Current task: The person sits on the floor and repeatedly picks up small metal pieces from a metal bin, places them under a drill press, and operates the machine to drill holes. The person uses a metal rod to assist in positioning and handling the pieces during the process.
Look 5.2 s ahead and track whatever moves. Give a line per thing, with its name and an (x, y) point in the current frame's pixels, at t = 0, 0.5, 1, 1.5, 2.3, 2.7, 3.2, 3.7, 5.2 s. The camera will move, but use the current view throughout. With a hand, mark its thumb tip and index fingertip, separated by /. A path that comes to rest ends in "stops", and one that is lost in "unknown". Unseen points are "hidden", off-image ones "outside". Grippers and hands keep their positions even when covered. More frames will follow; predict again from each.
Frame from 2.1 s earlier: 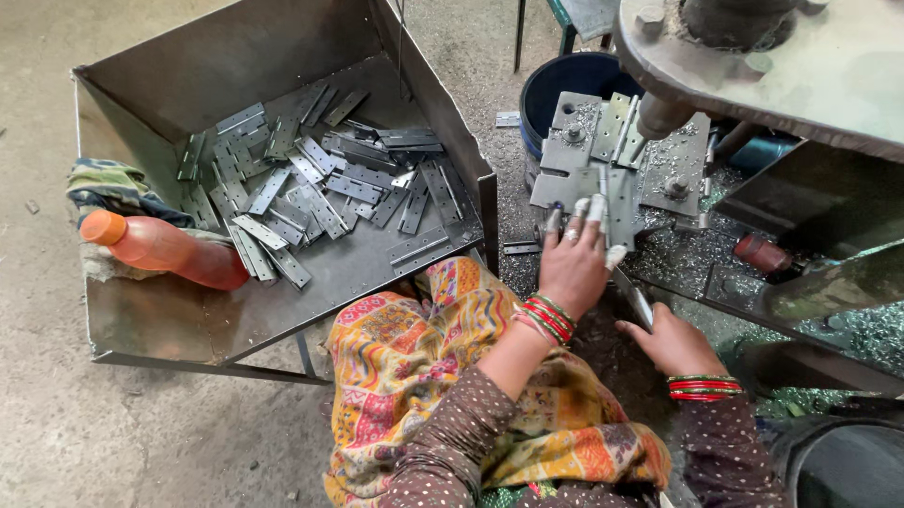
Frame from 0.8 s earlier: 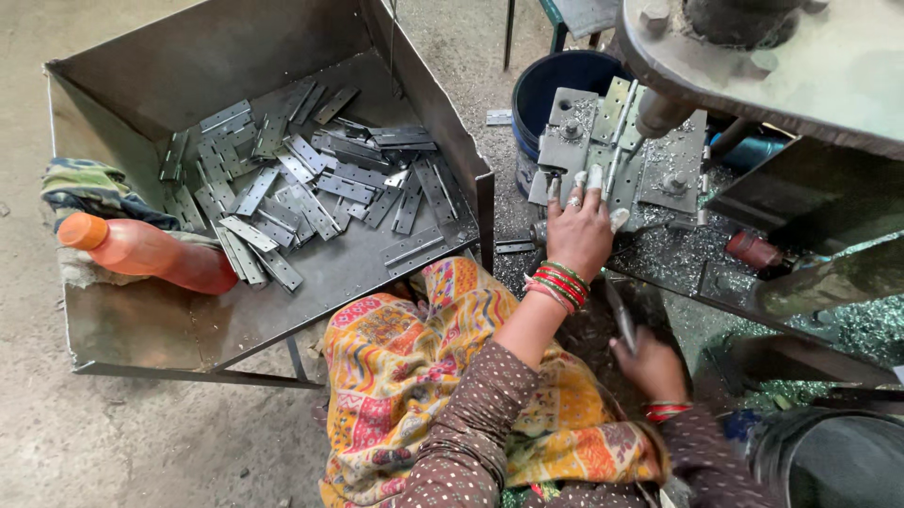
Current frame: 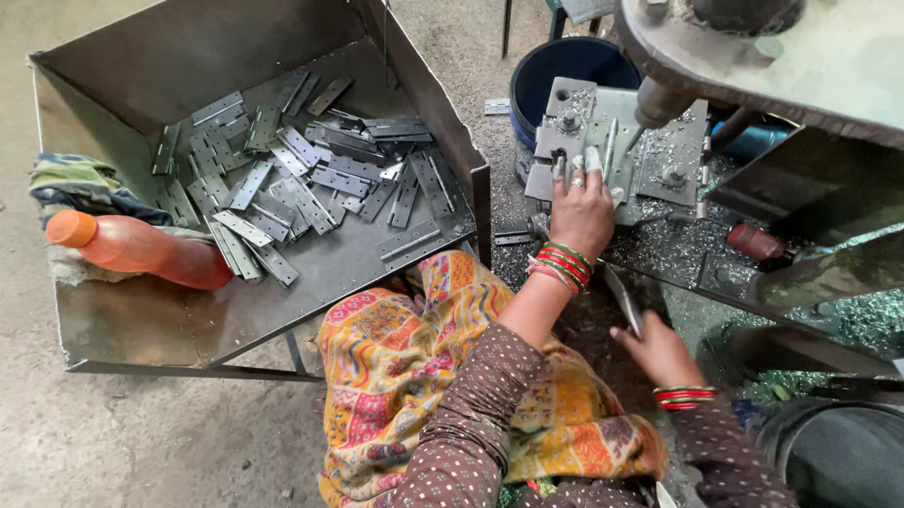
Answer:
steel butt hinge: (610, 152) (610, 152) (618, 134) (619, 117) (599, 157) (578, 178) (608, 171) (610, 171) (615, 118)
left hand: (604, 194)/(595, 182) (602, 207)/(596, 194) (604, 187)/(601, 179) (600, 164)/(599, 158) (611, 194)/(611, 186) (588, 213)/(554, 184) (605, 207)/(596, 185) (601, 209)/(595, 191) (600, 177)/(599, 174)

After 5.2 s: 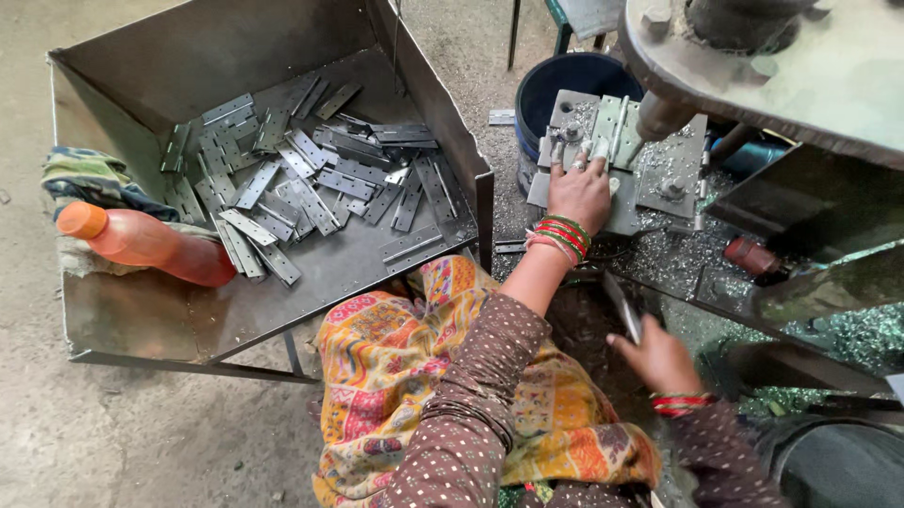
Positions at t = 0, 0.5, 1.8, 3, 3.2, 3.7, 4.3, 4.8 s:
steel drill press lever handle: (623, 308) (642, 310) (661, 305) (627, 305) (628, 305) (643, 315) stops
steel butt hinge: hidden hidden (361, 211) (598, 196) (595, 196) (620, 278) (671, 305) (666, 302)
left hand: (601, 188)/(600, 185) (506, 216)/(499, 197) (367, 228)/(342, 209) (554, 220)/(566, 195) (546, 225)/(564, 198) (584, 293)/(582, 269) (634, 339)/(627, 303) (630, 339)/(625, 307)
right hand: (609, 338)/(641, 335) (644, 332)/(677, 339) (684, 344)/(704, 344) (611, 332)/(639, 333) (609, 332)/(638, 332) (634, 310)/(641, 291) (688, 307)/(685, 294) (675, 307)/(674, 287)

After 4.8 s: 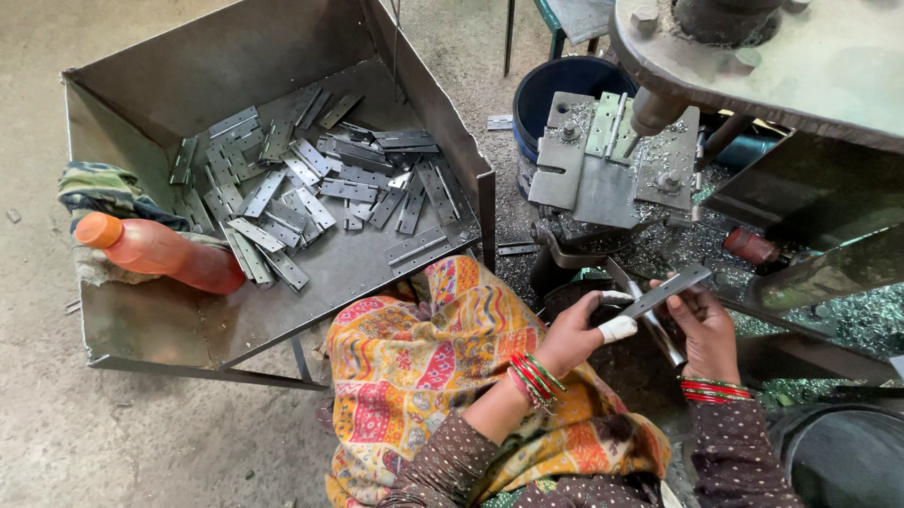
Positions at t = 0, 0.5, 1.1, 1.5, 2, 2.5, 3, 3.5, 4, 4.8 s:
steel drill press lever handle: (640, 305) (640, 305) (640, 305) (640, 305) (639, 297) (635, 297) (622, 315) stops
steel butt hinge: (664, 292) (664, 296) (645, 309) (632, 290) (599, 213) (611, 181) (610, 180) (608, 179) (604, 171) (608, 161)
left hand: (631, 329)/(624, 299) (632, 330)/(624, 301) (616, 333)/(613, 313) (598, 313)/(602, 296) (586, 257)/(560, 230) (614, 219)/(598, 198) (607, 220)/(595, 206) (604, 214)/(595, 198) (582, 207)/(580, 190) (602, 205)/(597, 196)
right hand: (673, 297)/(671, 278) (672, 302)/(671, 280) (674, 322)/(669, 299) (674, 314)/(661, 291) (630, 311)/(645, 287) (626, 318)/(646, 293) (613, 344)/(635, 324) (606, 339)/(632, 324) (602, 335)/(627, 327) (609, 334)/(637, 328)

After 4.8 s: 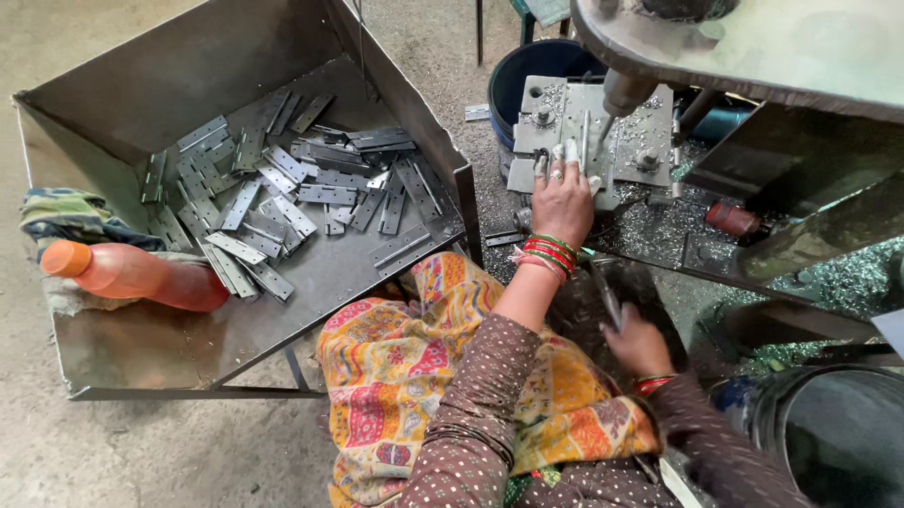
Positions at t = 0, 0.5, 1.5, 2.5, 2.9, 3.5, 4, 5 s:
steel drill press lever handle: (607, 298) (610, 298) (611, 294) (620, 282) (617, 278) stops
steel butt hinge: (585, 143) (585, 142) (590, 112) (602, 169) (563, 167) (585, 165) (587, 164) (588, 133)
left hand: (582, 187)/(577, 178) (580, 189)/(576, 179) (578, 162)/(577, 154) (600, 198)/(589, 194) (560, 197)/(542, 171) (585, 202)/(574, 180) (585, 202)/(574, 177) (578, 179)/(576, 173)
right hand: (600, 315)/(627, 306) (600, 317)/(627, 309) (603, 316)/(630, 310) (642, 276)/(664, 260) (634, 279)/(646, 269) (616, 301)/(635, 286) (609, 318)/(636, 309) (599, 307)/(631, 304)

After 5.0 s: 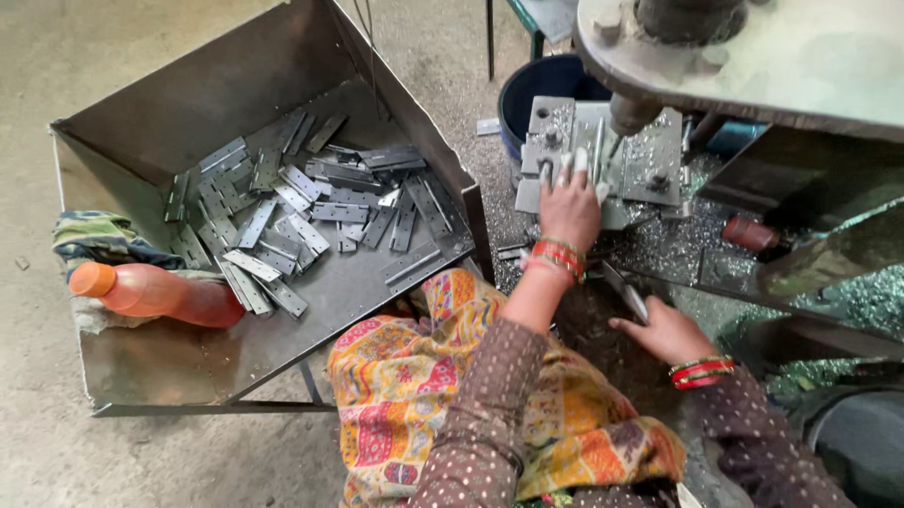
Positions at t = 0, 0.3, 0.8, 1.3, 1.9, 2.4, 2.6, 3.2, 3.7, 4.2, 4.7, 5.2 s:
steel drill press lever handle: (627, 294) (620, 316) (622, 317) (668, 298) (725, 324) (690, 306) (661, 295) (628, 292) (629, 294) (629, 297) (630, 294) (626, 289)
steel butt hinge: (597, 150) (599, 142) (600, 128) (597, 127) (597, 127) (597, 127) (597, 127) (597, 127) (597, 127) (597, 127) (600, 108) hidden
steel butt hinge: hidden hidden hidden hidden (357, 192) (371, 245) (405, 227) (593, 198) (596, 180) (597, 178) (594, 169) (594, 162)
folded steel hinge: (340, 212) (340, 212) (340, 212) (340, 212) (343, 214) (375, 266) (355, 275) stops
left hand: (588, 196)/(586, 189) (589, 196)/(586, 188) (589, 189)/(589, 179) (431, 262)/(407, 245) (363, 185)/(365, 172) (366, 247)/(355, 236) (397, 242)/(380, 232) (610, 238)/(577, 211) (596, 218)/(583, 201) (591, 220)/(584, 205) (592, 212)/(584, 195) (594, 198)/(584, 190)
right hand: (613, 324)/(646, 320) (603, 338)/(632, 331) (608, 339)/(635, 336) (677, 292)/(695, 281) (735, 317)/(747, 315) (701, 312)/(715, 303) (657, 310)/(678, 290) (622, 314)/(642, 286) (623, 322)/(645, 295) (623, 331)/(653, 325) (625, 328)/(654, 323) (621, 323)/(653, 318)

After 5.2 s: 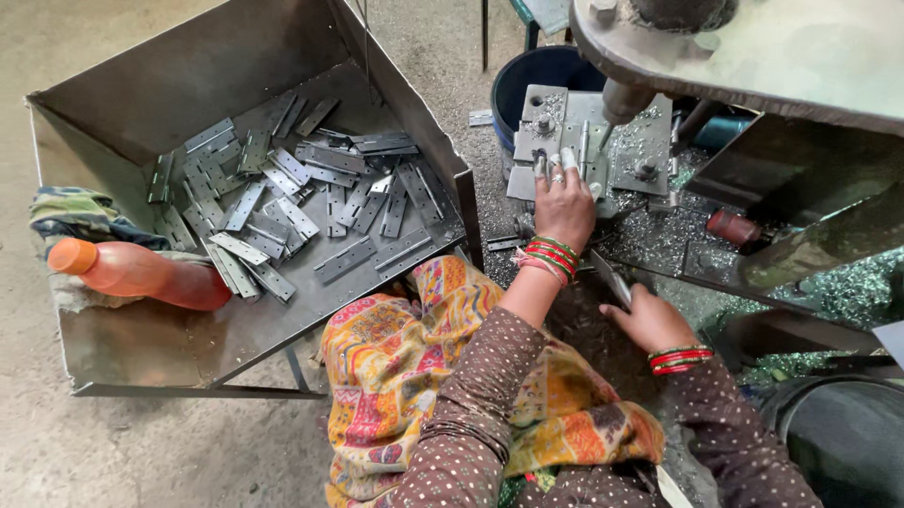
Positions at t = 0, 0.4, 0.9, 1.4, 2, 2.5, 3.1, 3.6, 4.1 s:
steel drill press lever handle: (612, 279) (604, 301) (605, 299) (604, 296) (604, 300) (604, 305) (608, 292) (608, 287) (606, 279)
steel butt hinge: (583, 152) (584, 150) (587, 135) (586, 131) (588, 137) (591, 118) (588, 123) (603, 213) (572, 167)
left hand: (582, 188)/(573, 181) (580, 191)/(573, 179) (580, 178)/(576, 167) (585, 183)/(580, 170) (576, 187)/(575, 178) (577, 165)/(574, 161) (577, 170)/(574, 165) (584, 229)/(582, 220) (571, 200)/(563, 173)
right hand: (606, 312)/(636, 308) (596, 324)/(621, 319) (596, 325)/(620, 322) (596, 323)/(620, 320) (595, 323)/(622, 316) (594, 326)/(620, 323) (602, 316)/(624, 308) (623, 291)/(643, 276) (618, 296)/(634, 283)

